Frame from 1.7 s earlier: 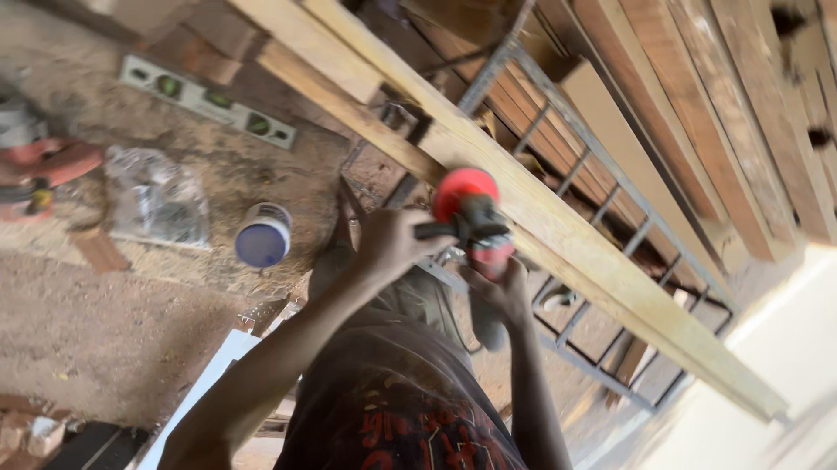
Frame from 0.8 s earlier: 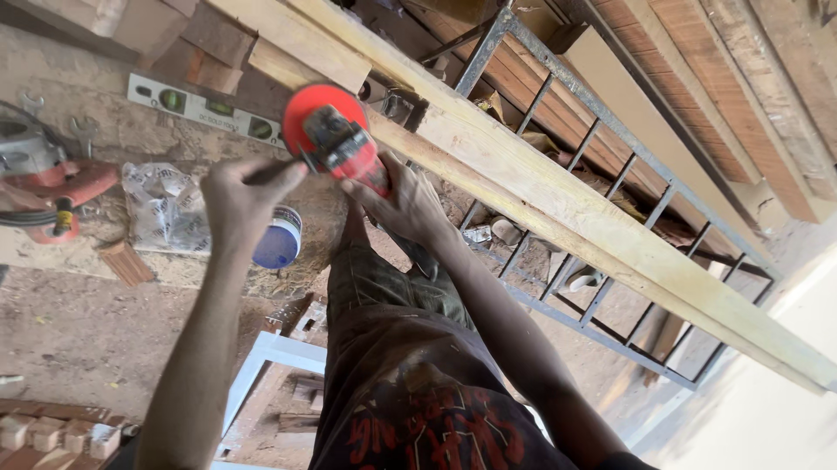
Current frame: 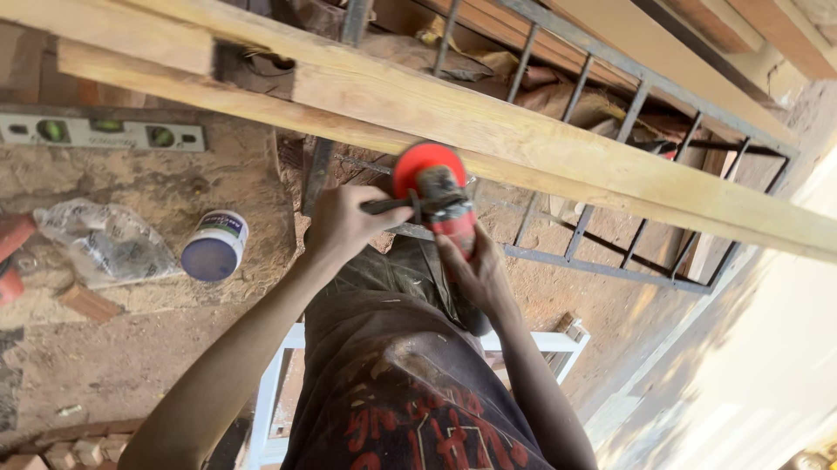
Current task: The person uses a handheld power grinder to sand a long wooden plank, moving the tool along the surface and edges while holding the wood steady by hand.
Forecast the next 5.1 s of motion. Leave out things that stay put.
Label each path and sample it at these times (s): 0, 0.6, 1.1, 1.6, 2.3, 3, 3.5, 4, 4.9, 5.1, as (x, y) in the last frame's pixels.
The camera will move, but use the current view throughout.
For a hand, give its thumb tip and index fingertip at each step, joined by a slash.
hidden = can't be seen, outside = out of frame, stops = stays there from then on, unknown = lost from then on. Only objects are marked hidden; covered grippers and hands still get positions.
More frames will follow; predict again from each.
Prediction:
red angle grinder with cord: (445, 211) (302, 211) (518, 255) (527, 276) (570, 275) (540, 276) (660, 307) (527, 265) (202, 130) (230, 139)
left hand: (411, 209)/(392, 204) (255, 229)/(245, 234) (485, 254)/(471, 242) (491, 283)/(480, 271) (544, 272)/(531, 258) (509, 282)/(498, 269) (656, 291)/(637, 275) (500, 277)/(475, 266) (146, 149)/(136, 150) (171, 148)/(158, 149)
right hand: (441, 238)/(451, 225) (300, 245)/(326, 215) (525, 280)/(530, 263) (543, 304)/(542, 285) (578, 299)/(575, 283) (562, 303)/(557, 280) (655, 318)/(637, 320) (531, 290)/(522, 272) (201, 159)/(240, 161) (225, 162)/(254, 168)

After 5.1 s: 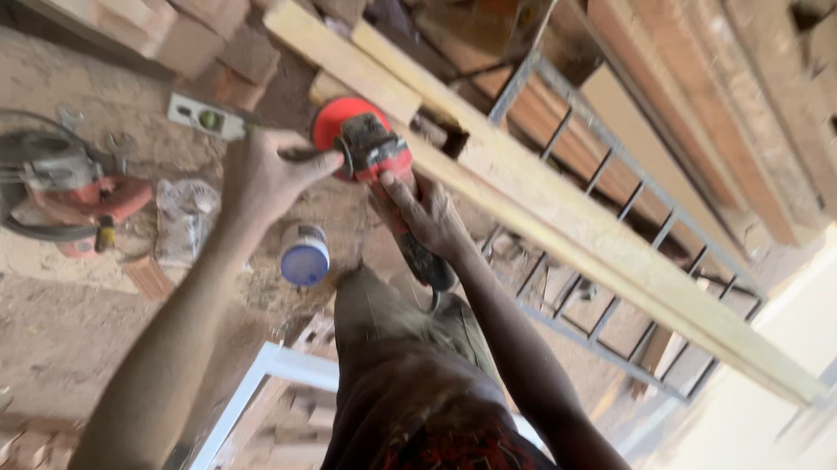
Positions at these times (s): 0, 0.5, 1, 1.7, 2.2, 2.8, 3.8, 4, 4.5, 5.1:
red angle grinder with cord: (379, 159) (357, 147) (521, 269) (652, 352) (658, 354) (663, 360) (673, 352) (686, 359) (761, 416) (752, 425)
left hand: (330, 159)/(314, 159) (312, 156)/(299, 153) (488, 265)/(473, 258) (642, 332)/(628, 325) (648, 334)/(634, 324) (655, 343)/(641, 331) (692, 356)/(673, 330) (671, 369)/(649, 330) (527, 266)/(520, 266) (530, 277)/(526, 283)
right hand: (386, 174)/(388, 185) (368, 171)/(373, 184) (538, 296)/(525, 286) (665, 365)/(639, 365) (673, 366)/(644, 367) (667, 371)/(641, 376) (646, 357)/(646, 340) (677, 363)/(674, 344) (764, 414)/(763, 401) (767, 426)/(764, 418)

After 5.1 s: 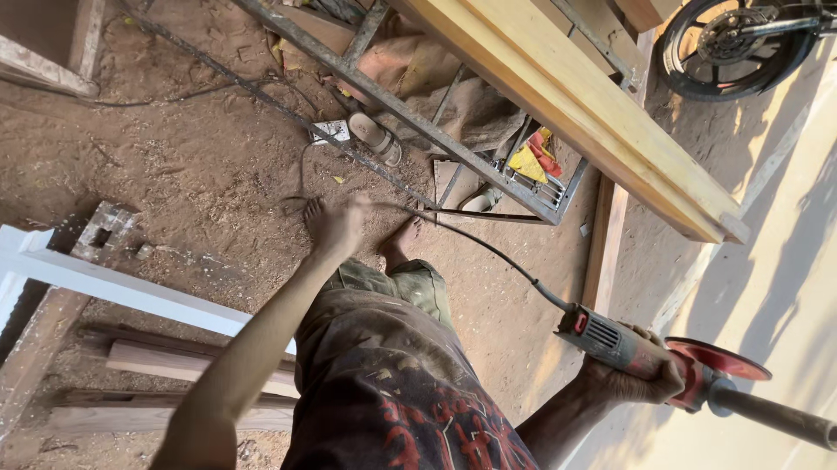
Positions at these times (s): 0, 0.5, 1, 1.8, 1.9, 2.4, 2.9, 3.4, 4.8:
red angle grinder with cord: (657, 363) (658, 369) (619, 345) (584, 338) (560, 342) (512, 380) (498, 344) (465, 314) (419, 431)
left hand: (368, 212)/(368, 222) (384, 242)/(393, 231) (514, 316)/(543, 317) (514, 295)/(527, 305) (499, 289)/(506, 294) (449, 217)/(433, 219) (427, 156)/(414, 149) (413, 155)/(400, 145) (375, 386)/(374, 391)
right hand: (673, 361)/(672, 351) (678, 366)/(669, 362) (635, 335)/(642, 319) (587, 329)/(577, 312) (566, 335)/(563, 322) (515, 374)/(508, 372) (501, 338)/(495, 329) (467, 310)/(464, 304) (441, 445)/(441, 423)

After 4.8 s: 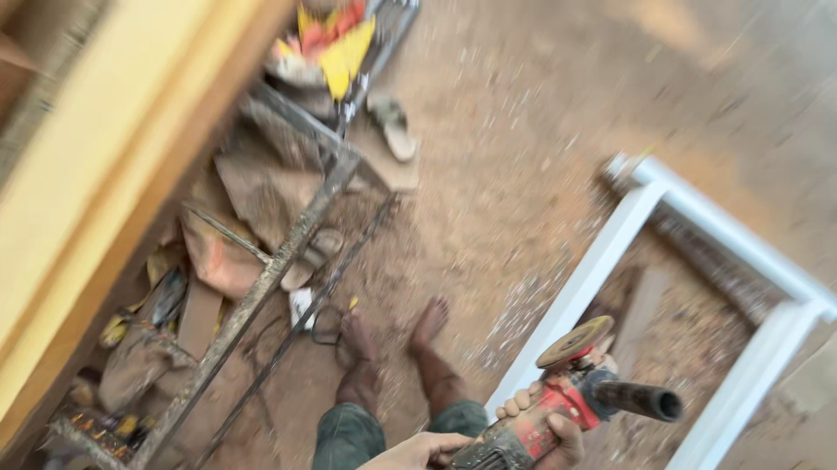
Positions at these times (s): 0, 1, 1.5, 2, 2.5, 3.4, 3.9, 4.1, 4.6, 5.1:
red angle grinder with cord: (543, 420) (316, 241) (163, 323) (239, 253) (350, 98) outside (380, 64) outside outside outside
left hand: outside/(475, 455) (214, 348)/(250, 298) (165, 388)/(191, 387) (231, 316)/(245, 314) (324, 163)/(324, 176) (339, 11)/(347, 43) (343, 129)/(346, 145) (374, 8)/(373, 42) outside (375, 65)/(369, 71)
right hand: (559, 421)/(546, 384) (351, 261)/(363, 238) (193, 357)/(205, 305) (265, 287)/(282, 239) (372, 133)/(399, 106) (419, 27)/(453, 8) (404, 105)/(424, 69) (458, 4)/outside outside (447, 46)/(461, 31)

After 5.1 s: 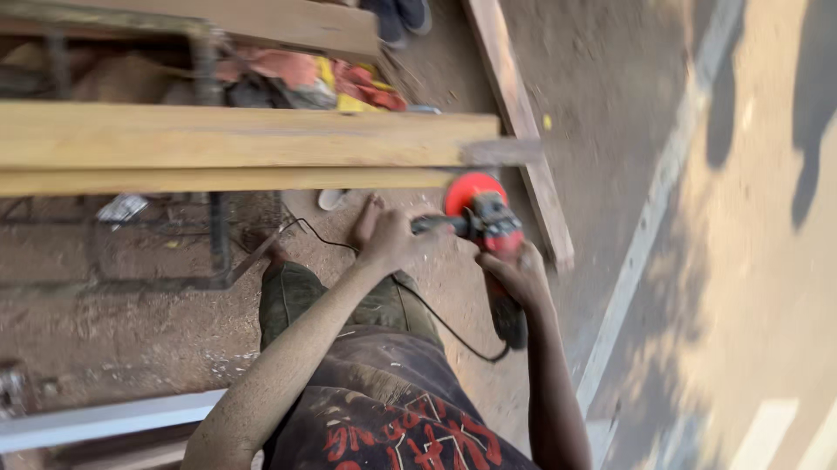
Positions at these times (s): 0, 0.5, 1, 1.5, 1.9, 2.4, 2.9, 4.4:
red angle grinder with cord: (494, 232) (481, 274) (437, 295) (451, 322) (453, 296) (443, 296) (397, 300) (394, 274)
long yellow wooden plank: (183, 148) (13, 121) (47, 79) (73, 104) (122, 48) (147, 46) (190, 34) (162, 36)
left hand: (455, 232)/(445, 218) (71, 149)/(94, 150) (89, 87)/(115, 98) (77, 92)/(119, 109) (132, 59)/(88, 90) (169, 99)/outside (104, 93)/outside (111, 84)/outside
right hand: (481, 257)/(489, 255) (460, 274)/(462, 275) (418, 294)/(426, 292) (432, 315)/(436, 315) (435, 289)/(439, 289) (418, 305)/(423, 302) (402, 274)/(403, 273) (376, 272)/(378, 267)

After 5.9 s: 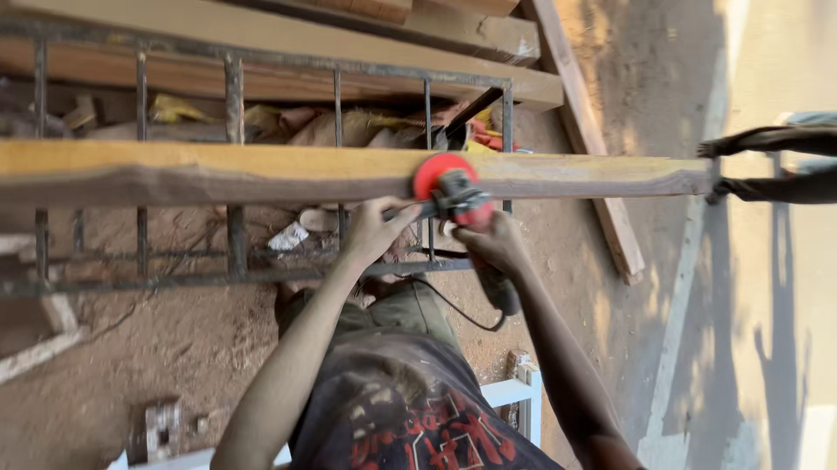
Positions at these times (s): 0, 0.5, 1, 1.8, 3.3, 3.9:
red angle grinder with cord: (467, 209) (234, 262) (449, 259) (307, 202) (40, 151) outside
left hand: (418, 209)/(411, 209) (296, 236)/(288, 243) (400, 255)/(383, 264) (241, 218)/(234, 221) outside outside
right hand: (458, 235)/(471, 230) (249, 310)/(255, 300) (458, 277)/(456, 282) (308, 225)/(327, 230) (1, 163)/(85, 182) outside

